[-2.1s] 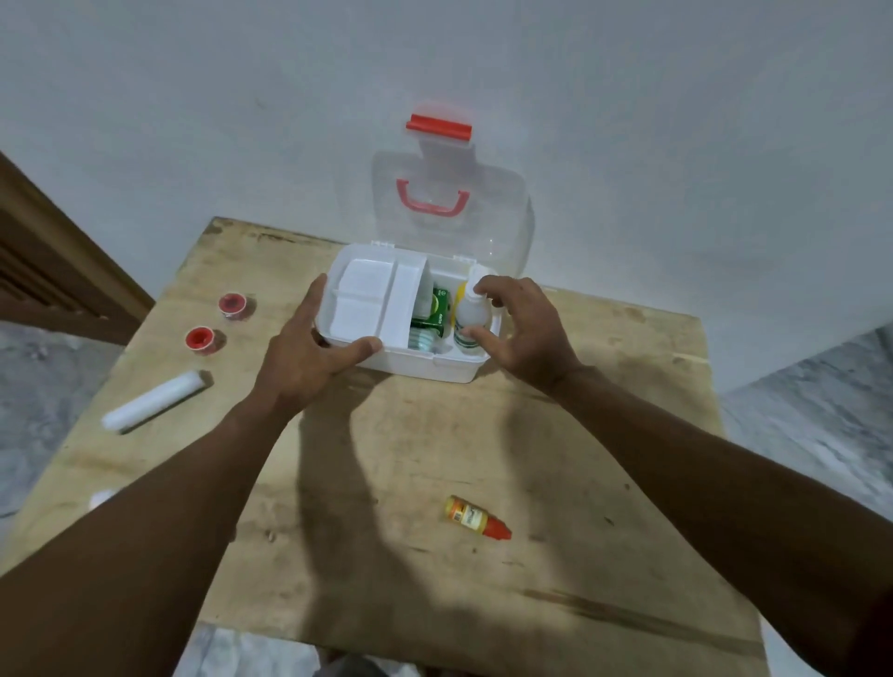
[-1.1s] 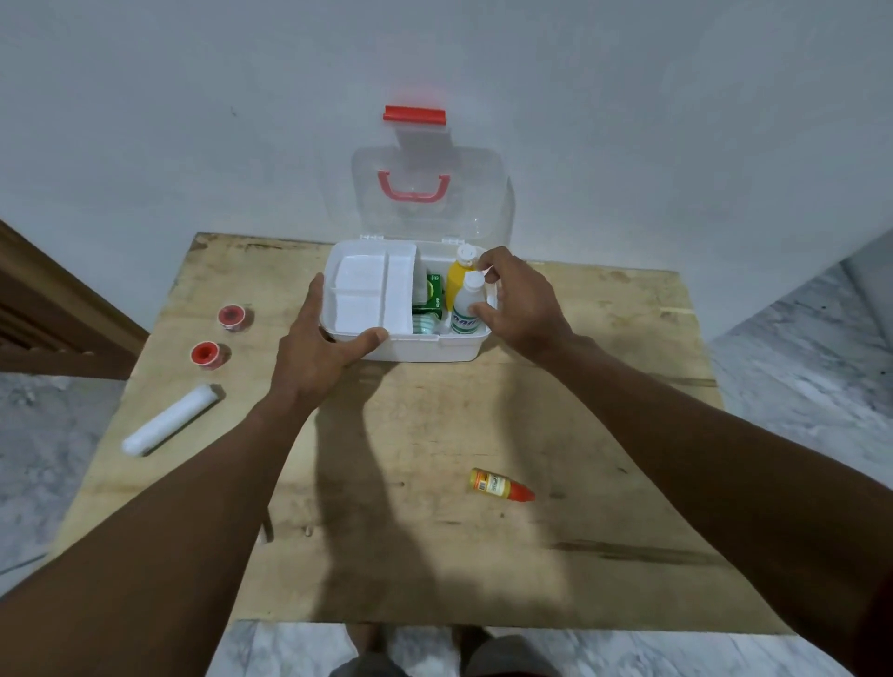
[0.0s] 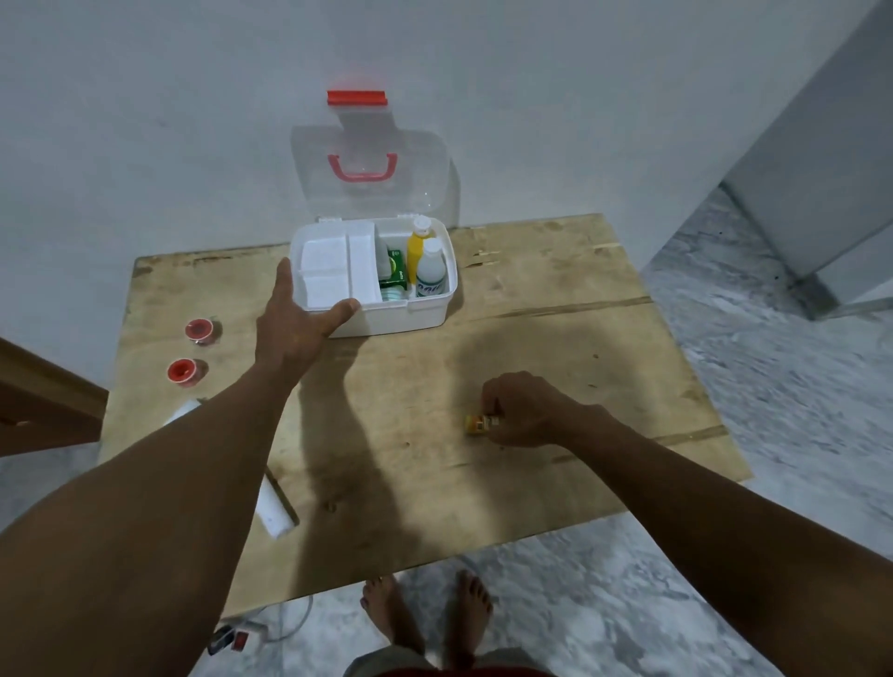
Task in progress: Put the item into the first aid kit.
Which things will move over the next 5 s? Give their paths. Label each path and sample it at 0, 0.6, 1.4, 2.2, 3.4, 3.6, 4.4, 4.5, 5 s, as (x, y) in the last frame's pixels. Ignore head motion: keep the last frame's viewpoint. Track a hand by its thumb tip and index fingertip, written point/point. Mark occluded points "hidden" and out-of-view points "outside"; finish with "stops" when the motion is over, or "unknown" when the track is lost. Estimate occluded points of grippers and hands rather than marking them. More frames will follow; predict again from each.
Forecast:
small yellow bottle with red cap: (480, 423) (460, 319) (407, 271) (411, 283) hidden hidden (411, 287) stops
right hand: (496, 432)/(495, 414) (447, 332)/(454, 323) (414, 272)/(407, 257) (421, 272)/(421, 273) (427, 302)/(410, 291) (428, 301)/(413, 291) (433, 288)/(435, 272) (426, 274)/(435, 264) (444, 313)/(468, 215)

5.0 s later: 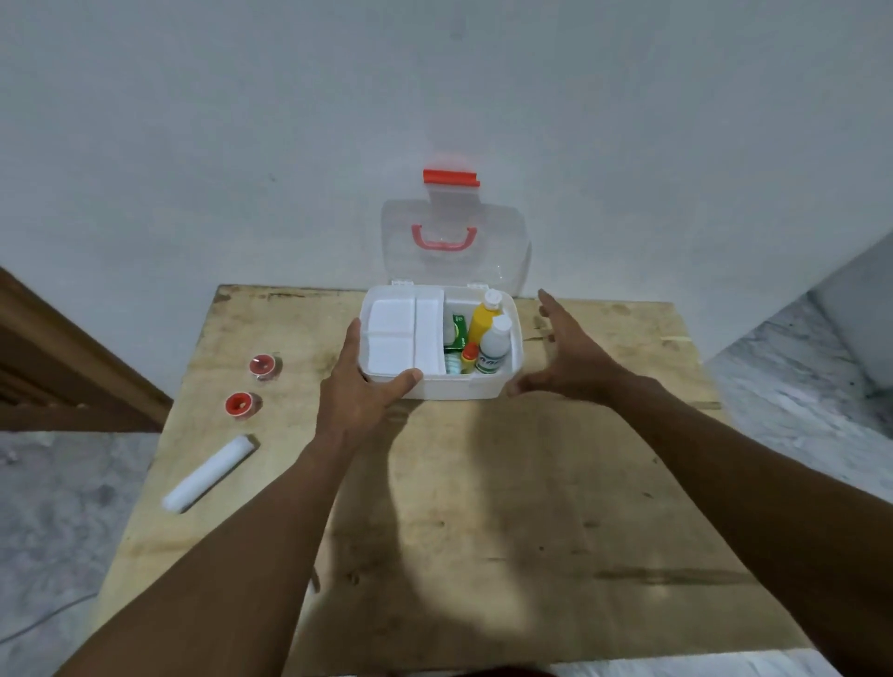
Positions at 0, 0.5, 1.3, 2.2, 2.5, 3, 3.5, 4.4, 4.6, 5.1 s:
pair of white gauze rolls: (268, 597) (268, 597) (268, 597) (268, 597) (331, 612) (322, 579) (359, 530) (437, 325) (451, 323) (501, 306)
left hand: (419, 369)/(372, 318) (420, 366)/(384, 316) (433, 364)/(381, 323) (328, 519)/(206, 558) (318, 517)/(184, 585) (288, 540)/(238, 575) (315, 503)/(286, 519) (421, 307)/(426, 284) (434, 303)/(435, 290) (476, 295)/(436, 259)
right hand: (503, 394)/(540, 295) (484, 386)/(500, 290) (479, 384)/(497, 294) (488, 384)/(500, 290) (492, 383)/(501, 291) (489, 388)/(497, 293) (490, 386)/(497, 292) (477, 381)/(494, 293) (477, 381)/(496, 292) (486, 379)/(503, 292)

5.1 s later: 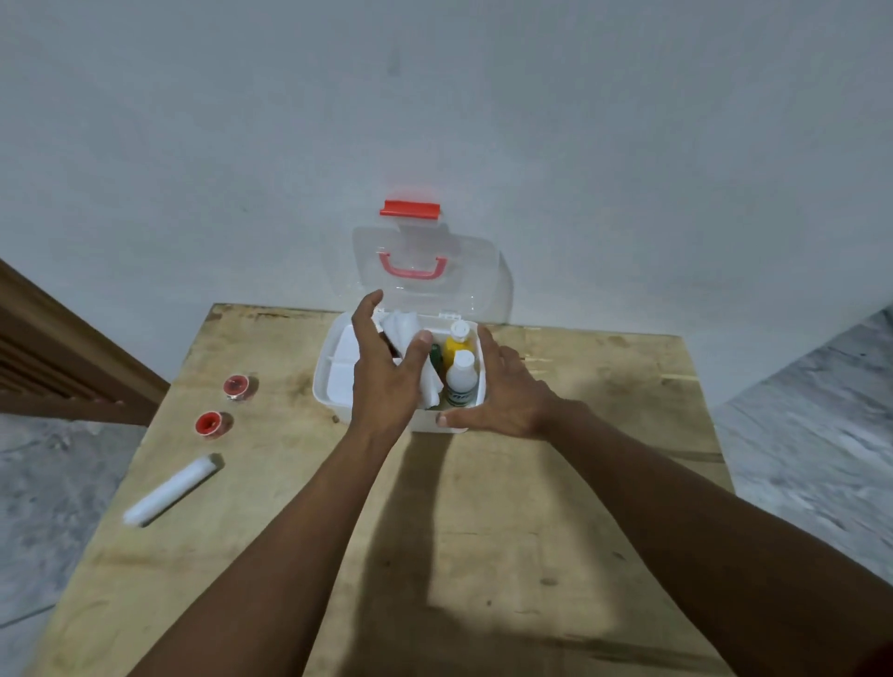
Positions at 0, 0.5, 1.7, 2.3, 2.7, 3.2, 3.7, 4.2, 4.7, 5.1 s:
pair of white gauze rolls: (416, 355) (426, 349) (449, 376) (453, 390) (460, 396) stops
white gauze roll: (170, 490) (170, 490) (170, 490) (170, 490) (170, 490) (170, 490) (170, 490) (190, 478) (190, 481) (223, 466)
left hand: (424, 331)/(386, 293) (440, 325)/(414, 320) (446, 368)/(460, 353) (438, 393)/(446, 370) (442, 396)/(445, 378) (416, 383)/(419, 364) (262, 474)/(248, 451) (182, 497)/(196, 455) (173, 508)/(199, 451) (222, 490)/(220, 427)
right hand: (435, 419)/(475, 323) (437, 420)/(479, 324) (441, 417)/(476, 324) (431, 418)/(475, 322) (432, 419)/(474, 323) (433, 419)/(469, 322) (433, 426)/(469, 328) (427, 428)/(468, 329) (426, 433)/(468, 326) (428, 426)/(457, 332)

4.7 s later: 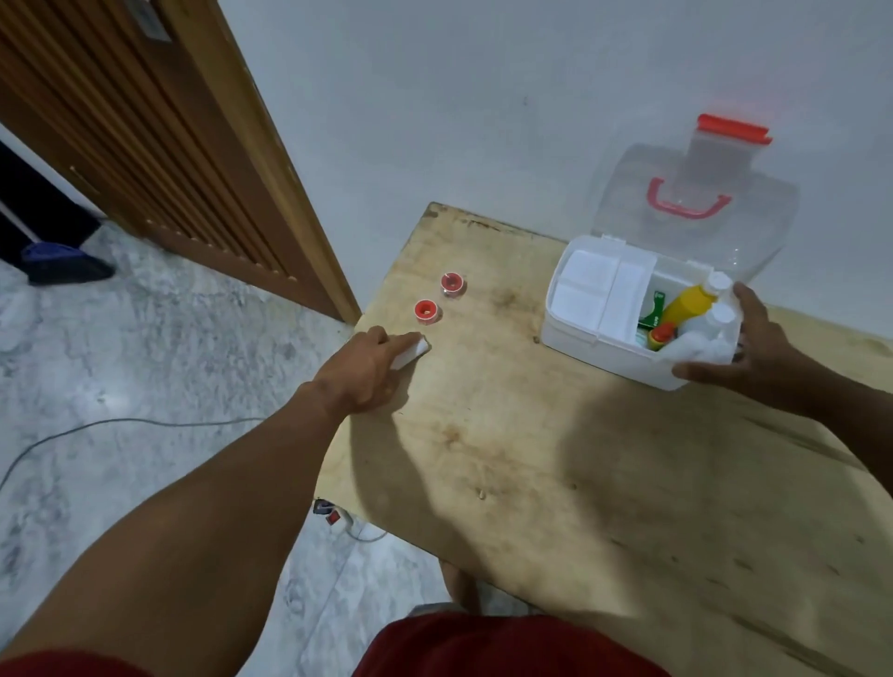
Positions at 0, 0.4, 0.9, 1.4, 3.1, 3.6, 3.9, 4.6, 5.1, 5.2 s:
white gauze roll: (405, 356) (443, 351) (625, 268) (632, 287) (628, 300) stops
pair of red tape rolls: (440, 297) (440, 297) (440, 297) (440, 297) (440, 297) (440, 297) (465, 281) (530, 239) (599, 261) (598, 260)
left hand: (392, 374)/(417, 332) (441, 371)/(449, 316) (633, 283)/(631, 216) (640, 303)/(632, 249) (485, 353)/(450, 315) unknown
right hand: (667, 377)/(722, 282) (668, 371)/(711, 284) (674, 373)/(711, 281) (676, 369)/(727, 278) (711, 383)/(748, 294) unknown

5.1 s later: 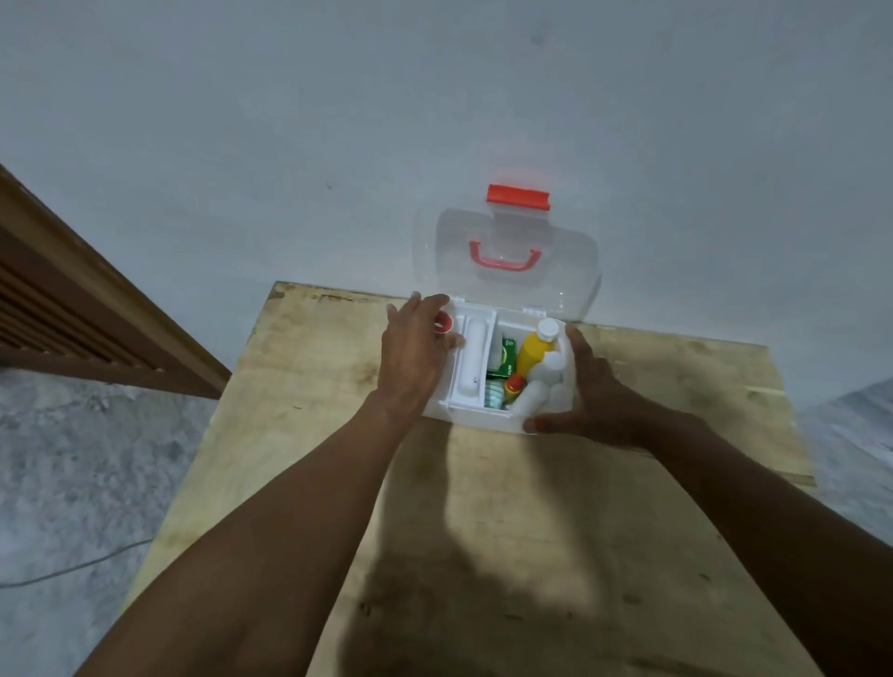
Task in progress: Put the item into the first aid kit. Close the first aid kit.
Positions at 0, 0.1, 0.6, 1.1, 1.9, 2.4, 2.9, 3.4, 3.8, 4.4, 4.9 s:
pair of red tape rolls: (442, 324) (442, 323) (440, 329) (444, 332) (428, 358) stops
left hand: (459, 334)/(446, 300) (458, 333)/(444, 306) (469, 342)/(435, 296) (482, 356)/(434, 300) (425, 302)/(381, 284) (413, 200)/(424, 239) (409, 230)/(421, 246) (414, 260)/(419, 259) (407, 348)/(401, 300) (424, 402)/(409, 331) (428, 401)/(404, 338)
right hand: (519, 428)/(557, 319) (520, 429)/(556, 318) (520, 428)/(546, 322) (521, 428)/(550, 322) (522, 428)/(542, 323) (517, 426)/(576, 324) (532, 352)/(619, 299) (562, 287)/(600, 270) (501, 374)/(555, 311) (526, 413)/(562, 354) (511, 368)/(557, 352)

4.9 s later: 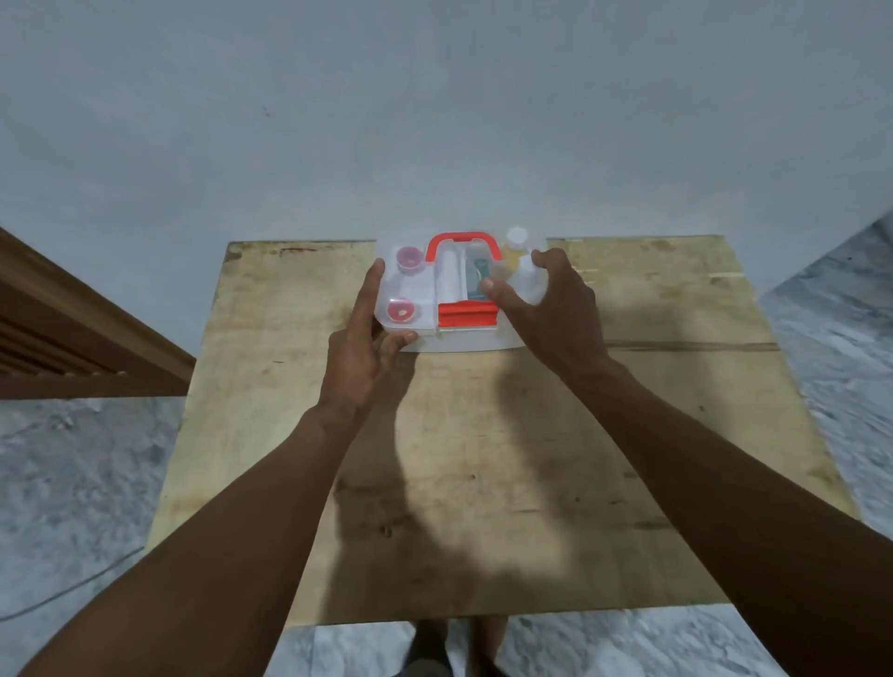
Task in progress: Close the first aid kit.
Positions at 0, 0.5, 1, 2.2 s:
left hand: (413, 324)/(377, 264) (413, 324)/(376, 267) (452, 331)/(387, 267) (457, 331)/(400, 265)
right hand: (490, 275)/(532, 257) (466, 344)/(531, 262) (481, 329)/(534, 262) (482, 336)/(531, 254)

